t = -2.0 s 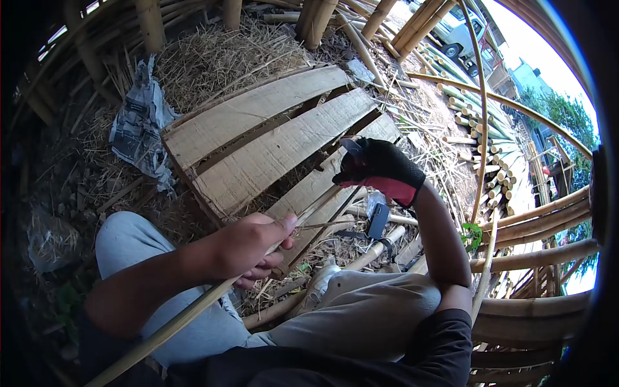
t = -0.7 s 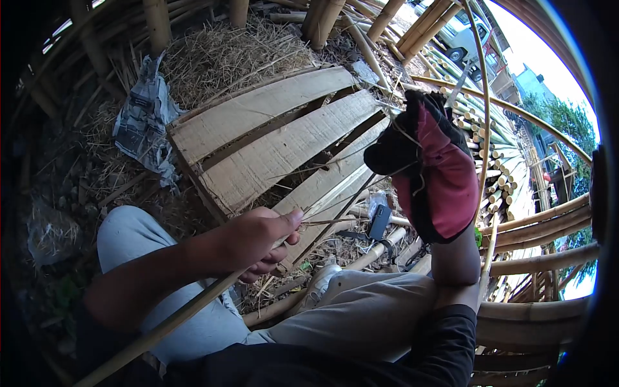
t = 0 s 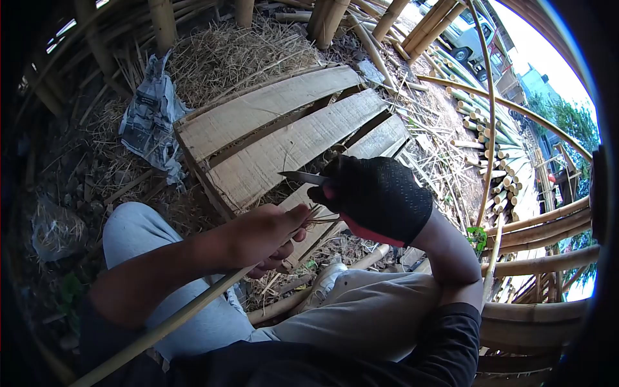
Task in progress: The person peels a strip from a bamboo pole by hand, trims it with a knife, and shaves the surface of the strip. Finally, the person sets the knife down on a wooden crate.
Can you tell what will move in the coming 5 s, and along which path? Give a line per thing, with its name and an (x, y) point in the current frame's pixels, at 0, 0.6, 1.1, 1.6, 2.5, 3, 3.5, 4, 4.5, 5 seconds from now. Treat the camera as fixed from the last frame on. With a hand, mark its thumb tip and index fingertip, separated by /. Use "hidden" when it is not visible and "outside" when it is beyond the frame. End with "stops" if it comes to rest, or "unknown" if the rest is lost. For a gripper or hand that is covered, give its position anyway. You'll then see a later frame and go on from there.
long bamboo strip: (255, 263) (257, 262) (267, 266) (288, 267) (250, 228) (243, 199) (249, 210) (255, 219) (247, 205) (253, 217)
small knife: (315, 180) (322, 176) (363, 175) (436, 160) (425, 119) (443, 123) (362, 149) (341, 165) (336, 167) (328, 158)
left hand: (308, 204)/(296, 242) (306, 206)/(298, 241) (330, 212)/(312, 247) (357, 197)/(336, 249) (300, 191)/(282, 214) (274, 146)/(274, 183) (281, 144)/(286, 191) (288, 153)/(294, 199) (275, 139)/(282, 187) (286, 150)/(290, 198)
right hand: (327, 199)/(333, 188) (313, 221)/(317, 205) (327, 212)/(340, 209) (378, 211)/(377, 190) (427, 131)/(414, 142) (438, 135)/(424, 132) (375, 162)/(372, 185) (370, 164)/(341, 188) (339, 174)/(329, 202) (334, 164)/(322, 201)

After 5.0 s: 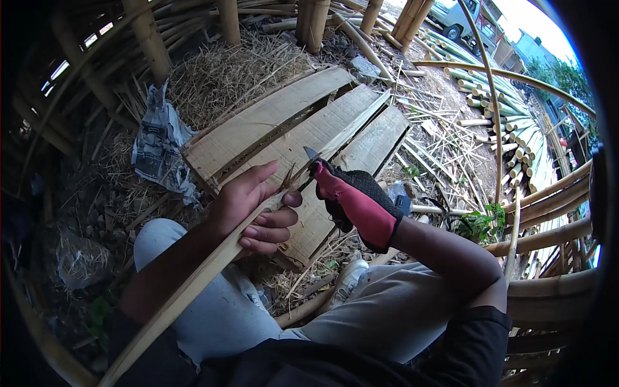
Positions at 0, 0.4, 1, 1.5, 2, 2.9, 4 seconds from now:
long bamboo strip: (251, 221) (262, 230) (267, 236) (274, 247) (269, 259) (277, 249) (260, 234)
small knife: (315, 159) (310, 162) (323, 178) (312, 186) (322, 218) hidden (400, 120)
left hand: (273, 158)/(282, 200) (286, 172)/(294, 214) (296, 184)/(296, 224) (299, 196)/(303, 235) (305, 208)/(303, 244) (308, 212)/(301, 245) (296, 216)/(302, 233)
right hand: (320, 163)/(318, 199) (323, 159)/(325, 202) (334, 158)/(340, 206) (322, 185)/(306, 187) (313, 194)/(309, 223) (400, 205)/(434, 181) (403, 129)/(397, 140)

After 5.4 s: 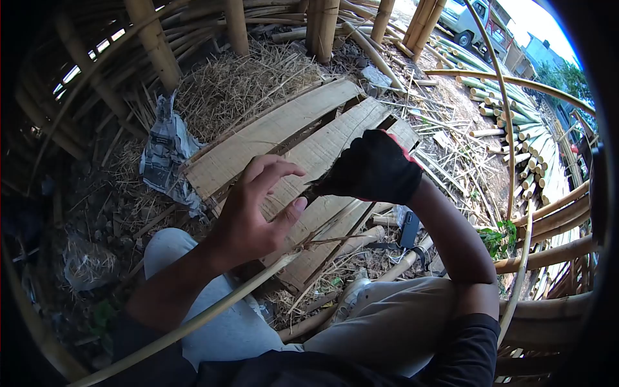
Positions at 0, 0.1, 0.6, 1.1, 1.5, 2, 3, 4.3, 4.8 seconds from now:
small knife: (311, 191) (300, 198) (316, 180) (292, 160) (286, 193) (304, 178) (360, 153) (363, 147) (376, 117)
left hand: (300, 200)/(297, 177) (298, 208)/(306, 181) (237, 182)/(242, 161) (242, 200)/(244, 191) (234, 200)/(238, 195) (266, 222)/(281, 209) (269, 200)/(274, 186) (278, 216)/(279, 190) (281, 220)/(283, 198)
right hand: (330, 190)/(348, 177) (319, 196)/(336, 181) (324, 183)/(348, 176) (301, 173)/(304, 178) (292, 205)/(303, 192) (305, 193)/(320, 184) (359, 156)/(359, 155) (360, 163)/(368, 171) (370, 123)/(364, 138)

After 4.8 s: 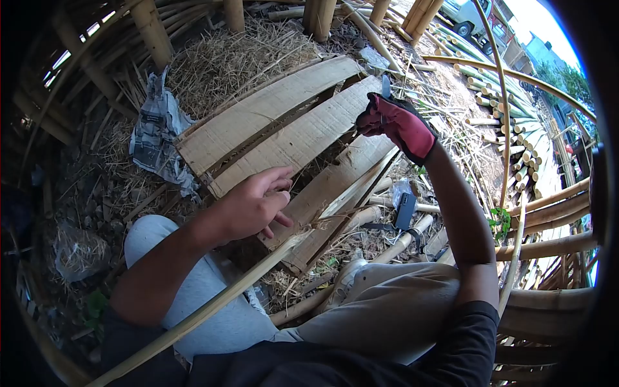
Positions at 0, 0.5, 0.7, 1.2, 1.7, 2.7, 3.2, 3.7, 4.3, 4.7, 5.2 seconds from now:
long bamboo strip: (277, 253) (277, 253) (277, 253) (277, 253) (277, 253) (241, 215) (236, 207) (219, 186) (214, 184) (220, 202) (258, 235)
small knife: (386, 92) (371, 104) (374, 101) (345, 114) (358, 115) (346, 186) (404, 99) (307, 137) (390, 98) (417, 87) (385, 109)
left hand: (285, 195)/(286, 172) (286, 194)/(288, 181) (283, 188)/(290, 169) (300, 197)/(317, 170) (279, 197)/(283, 179) (260, 207)/(273, 203) (244, 203)/(254, 201) (221, 178)/(233, 178) (211, 177)/(226, 177) (218, 194)/(258, 183) (276, 207)/(287, 232)
right hand: (379, 97)/(372, 112) (364, 115)/(362, 121) (367, 109)/(362, 125) (338, 129)/(329, 147) (350, 127)/(353, 145) (349, 206)/(326, 216) (400, 102)/(385, 110) (308, 145)/(289, 162) (280, 131)/(268, 146) (405, 87)/(400, 95) (382, 109)/(391, 131)

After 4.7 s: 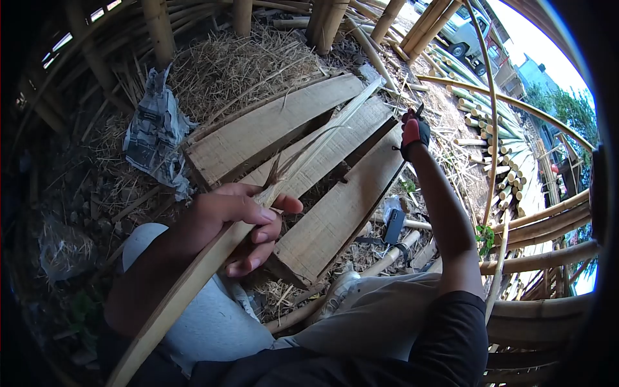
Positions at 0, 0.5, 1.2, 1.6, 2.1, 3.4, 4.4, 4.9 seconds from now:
long bamboo strip: (248, 217) (286, 251) (298, 250) (306, 250) (303, 254) (295, 270) (295, 262) (296, 272)
small knife: (419, 112) (393, 133) (401, 142) (394, 140) (390, 148) (402, 160) (414, 158) (413, 161)
left hand: (267, 213)/(294, 201) (309, 225)/(318, 249) (318, 227)/(325, 250) (319, 229)/(321, 254) (316, 234)/(320, 257) (316, 248)/(316, 270) (319, 238)/(320, 262) (318, 247)/(318, 272)
right hand: (408, 111)/(402, 118) (391, 133)/(395, 154) (402, 143)/(404, 159) (395, 139)/(397, 156) (391, 145)/(400, 168) (401, 166)/(400, 176) (393, 164)/(388, 168) (393, 167)/(396, 179)

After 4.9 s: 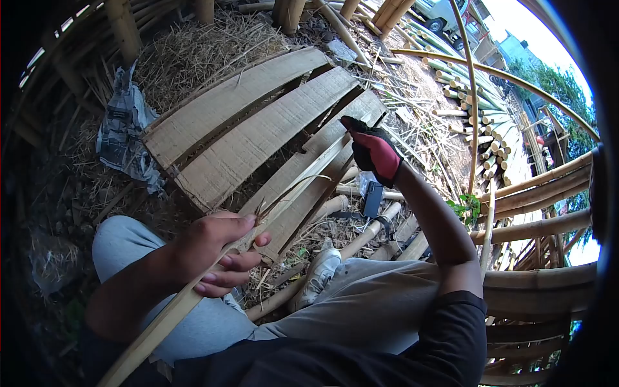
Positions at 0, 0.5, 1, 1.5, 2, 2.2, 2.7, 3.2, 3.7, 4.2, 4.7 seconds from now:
long bamboo strip: (237, 246) (238, 244) (239, 242) (243, 224) (244, 224) (246, 222) (247, 225) (243, 228) stops
small knife: (375, 124) (344, 120) (352, 121) (346, 91) (353, 112) (347, 114) (347, 118) (333, 126) (337, 127) (349, 123) (343, 126)
right hand: (355, 132)/(358, 144) (347, 117)/(343, 117) (362, 131)/(356, 136) (353, 92)/(350, 107) (359, 116)/(361, 122) (351, 112)/(356, 133) (349, 121)/(353, 142) (336, 129)/(348, 149) (340, 133)/(353, 149) (349, 124)/(357, 147) (344, 125)/(352, 148)

